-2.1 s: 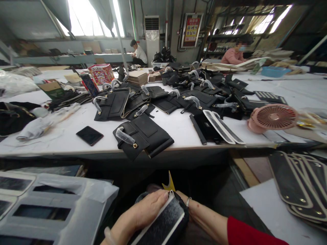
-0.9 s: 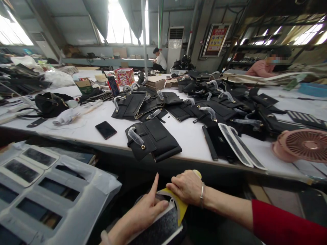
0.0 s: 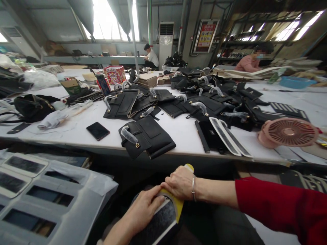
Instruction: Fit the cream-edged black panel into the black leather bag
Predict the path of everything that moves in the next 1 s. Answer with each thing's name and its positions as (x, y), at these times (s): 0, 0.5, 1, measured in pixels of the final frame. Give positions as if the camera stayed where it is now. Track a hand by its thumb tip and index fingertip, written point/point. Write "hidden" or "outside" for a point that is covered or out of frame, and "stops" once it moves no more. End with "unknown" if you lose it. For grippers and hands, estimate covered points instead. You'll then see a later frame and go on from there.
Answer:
yellow scraper tool: (178, 199) (180, 211) (190, 203)
black leather bag: (156, 223) (153, 232) (149, 235)
cream-edged black panel: (157, 223) (156, 230) (149, 232)
left hand: (164, 197)/(167, 199) (166, 199)/(171, 206) (164, 202)/(169, 201)
right hand: (162, 183)/(172, 186) (165, 192)/(175, 197) (179, 185)/(190, 204)

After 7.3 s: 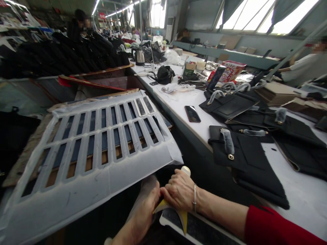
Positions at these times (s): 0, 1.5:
yellow scraper tool: (176, 204) (173, 183)
cream-edged black panel: (194, 231) (189, 224)
left hand: (160, 181)/(172, 195) (168, 199)/(175, 192)
right hand: (162, 190)/(172, 196) (171, 198)/(164, 188)

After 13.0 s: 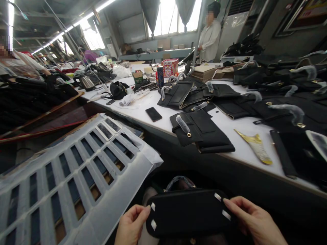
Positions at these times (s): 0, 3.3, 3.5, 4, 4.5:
black leather bag: (189, 213) (187, 204) (187, 204) (184, 205) (187, 214)
right hand: (224, 198)/(228, 211) (222, 198)/(232, 212) (222, 198)/(231, 212) (222, 197)/(231, 212) (223, 200)/(223, 195)

